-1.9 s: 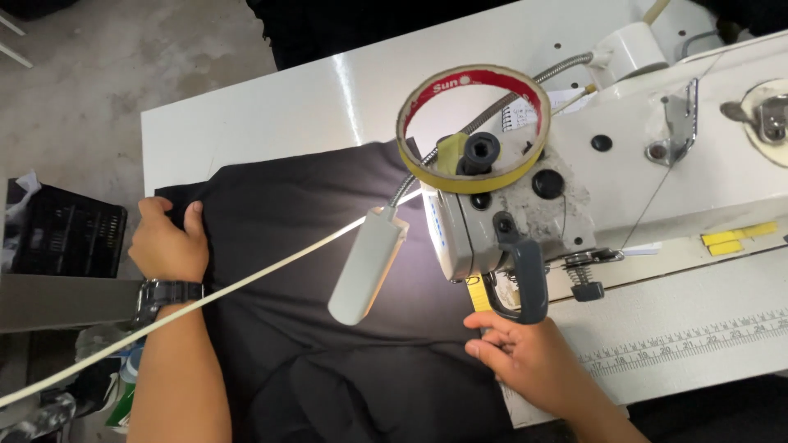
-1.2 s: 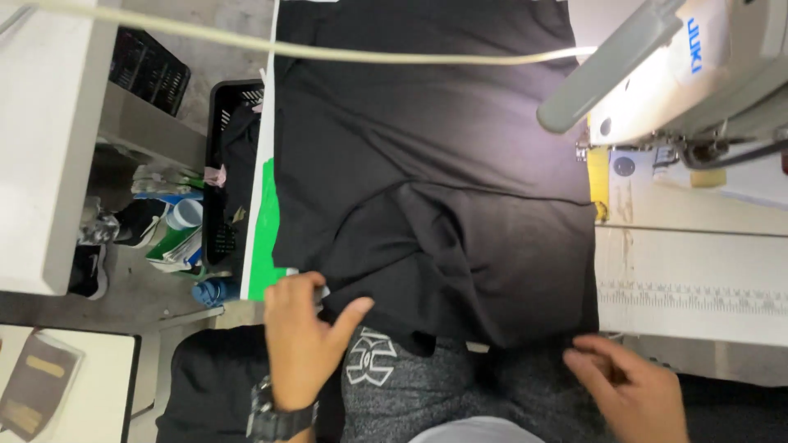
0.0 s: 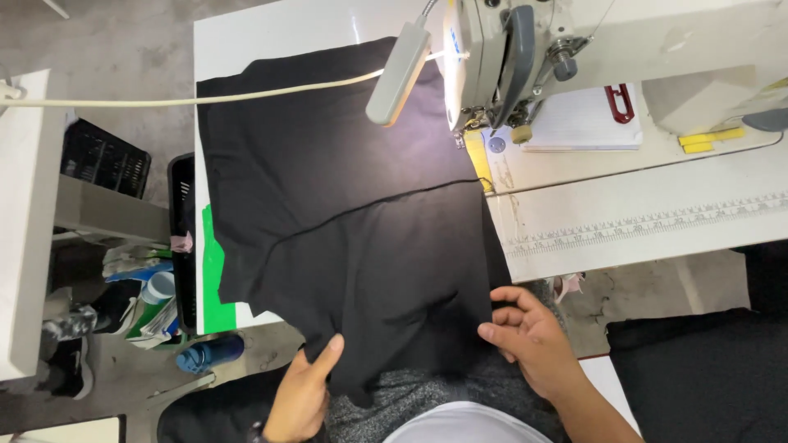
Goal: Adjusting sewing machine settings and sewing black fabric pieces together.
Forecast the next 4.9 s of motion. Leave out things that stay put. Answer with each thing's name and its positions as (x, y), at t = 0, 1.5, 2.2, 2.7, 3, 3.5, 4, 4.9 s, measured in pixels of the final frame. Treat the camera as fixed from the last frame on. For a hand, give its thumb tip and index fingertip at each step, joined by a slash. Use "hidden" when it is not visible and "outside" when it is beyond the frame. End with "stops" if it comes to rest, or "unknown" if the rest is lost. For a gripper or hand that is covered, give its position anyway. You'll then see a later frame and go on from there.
black fabric shorts: (357, 209) (342, 191) (343, 200) (348, 202) (346, 203) (349, 207) (349, 208) (341, 207)
left hand: (324, 340)/(337, 322) (246, 279)/(236, 265) (264, 289)/(256, 289) (251, 288)/(247, 270) (246, 290)/(244, 274) (253, 295)/(248, 278) (253, 293)/(250, 279) (248, 275)/(238, 273)
right hand: (485, 326)/(498, 299) (468, 328)/(475, 337) (484, 369)/(492, 364) (500, 385)/(497, 363) (505, 391)/(503, 359) (516, 393)/(513, 386) (513, 391)/(511, 373) (502, 387)/(501, 362)

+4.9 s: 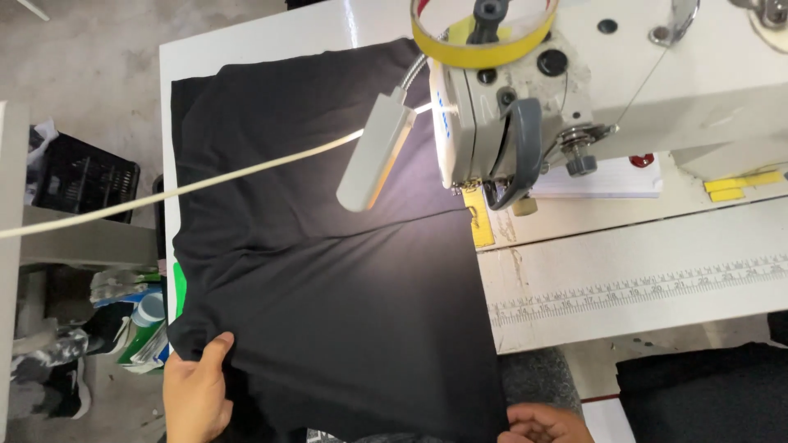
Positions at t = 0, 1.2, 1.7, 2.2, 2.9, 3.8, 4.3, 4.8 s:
black fabric shorts: (330, 240) (315, 152) (314, 148) (313, 155) stops
left hand: (226, 331)/(216, 325) (218, 190)/(210, 188) (331, 209)/(302, 189) (451, 225)/(434, 179) (455, 227)/(434, 189) (454, 181)/(439, 143) (454, 200)/(437, 231) (472, 209)/(473, 214)
right hand: (505, 437)/(504, 405) (471, 276)/(466, 256) (471, 251)/(476, 237) (487, 257)/(500, 247) (488, 261)/(495, 250) (496, 257)/(504, 246) (497, 259)/(504, 245) (504, 257)/(506, 248)

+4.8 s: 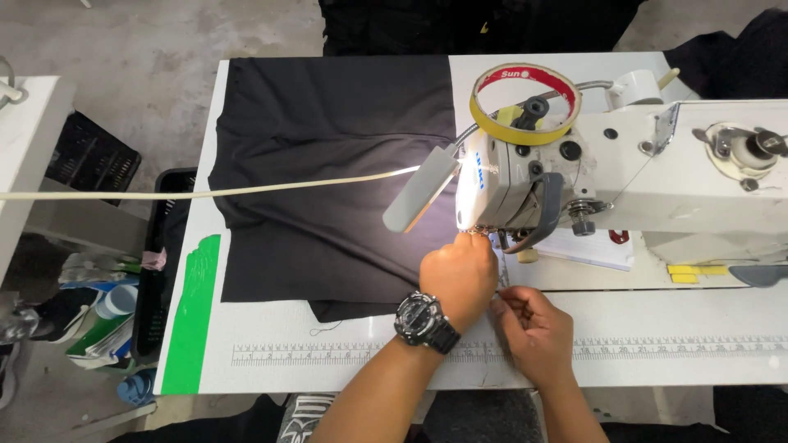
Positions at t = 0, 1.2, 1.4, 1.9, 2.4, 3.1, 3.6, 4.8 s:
red thread snips: (618, 235) hidden hidden (612, 367) (585, 403) (592, 385) (636, 354) (494, 259)
left hand: (474, 258)/(475, 262) (533, 328)/(535, 320) (535, 324)/(534, 322) (542, 337)/(538, 344) (545, 343)/(548, 349) (542, 347)/(546, 348) (433, 262)/(426, 282) (458, 232)/(466, 238)
right hand: (497, 305)/(499, 298) (597, 239)/(603, 239) (603, 248)/(611, 247) (594, 375)/(602, 359) (564, 373)/(541, 370) (573, 360)/(552, 349) (532, 308)/(551, 284) (488, 247)/(494, 242)

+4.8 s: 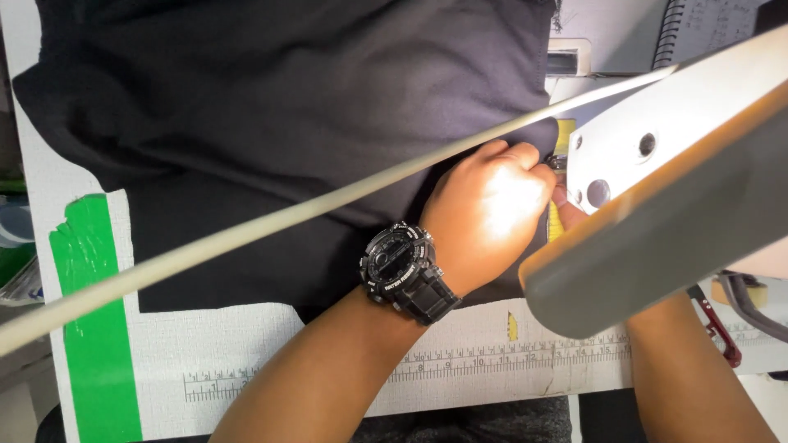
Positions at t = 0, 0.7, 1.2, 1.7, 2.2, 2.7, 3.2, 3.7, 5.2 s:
right hand: (560, 208)/(563, 193) (549, 212)/(555, 196) (549, 190)/(559, 160) (559, 189)/(574, 147) (560, 191)/(587, 149) (559, 192)/(568, 156) (546, 181)/(552, 161) (540, 198)/(545, 183) (541, 213)/(544, 211)

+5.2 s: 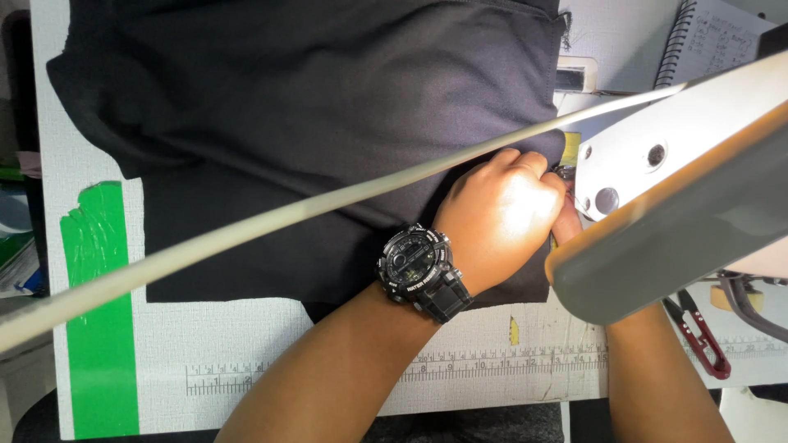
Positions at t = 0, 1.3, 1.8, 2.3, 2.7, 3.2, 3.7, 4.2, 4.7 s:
black fabric shorts: (323, 113) (323, 113) (323, 113) (377, 68) (349, 81) (368, 182) (373, 228) (369, 192) (368, 175)
left hand: (542, 205)/(539, 210) (561, 273)/(581, 193) (548, 269)/(550, 274) (551, 230)/(540, 249) (552, 120)/(540, 136) (511, 346)/(505, 268) (558, 348)/(571, 301) (538, 270)/(555, 191) (531, 248)/(545, 162)
right hand: (542, 226)/(544, 223) (614, 277)/(614, 293) (576, 262)/(558, 226) (616, 213)/(554, 195) (633, 248)/(618, 196) (555, 358)/(546, 329) (539, 363)/(541, 329) (549, 329)/(550, 300) (548, 313)/(550, 284)

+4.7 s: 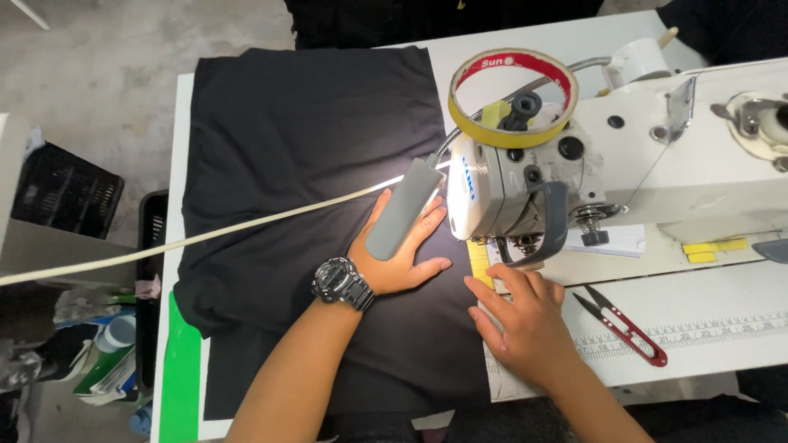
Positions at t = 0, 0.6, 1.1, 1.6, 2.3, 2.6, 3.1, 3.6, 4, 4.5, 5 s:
black fabric shorts: (326, 228) (320, 234) (329, 241) (335, 238) (328, 221) (325, 211) (331, 192) (334, 173) (336, 158) (339, 147) (338, 144)
red thread snips: (622, 326) (622, 326) (622, 326) (622, 326) (622, 326) (622, 326) (622, 326) (622, 326) (622, 326) (622, 326) (610, 311)
left hand: (447, 262)/(441, 206) (446, 269)/(439, 217) (456, 384)/(440, 320) (466, 393)/(466, 358) (464, 375)/(459, 331) (463, 356)/(457, 313) (455, 310)/(450, 271) (452, 275)/(445, 235) (444, 253)/(438, 211) (445, 233)/(432, 198) (447, 220)/(441, 180)
right hand: (476, 310)/(468, 286) (479, 332)/(478, 302) (491, 395)/(489, 367) (482, 418)/(474, 390) (475, 395)/(471, 374) (472, 377)/(470, 354) (466, 333)/(466, 312) (470, 297)/(464, 276) (467, 285)/(460, 253) (519, 320)/(529, 285) (595, 313)/(608, 294)

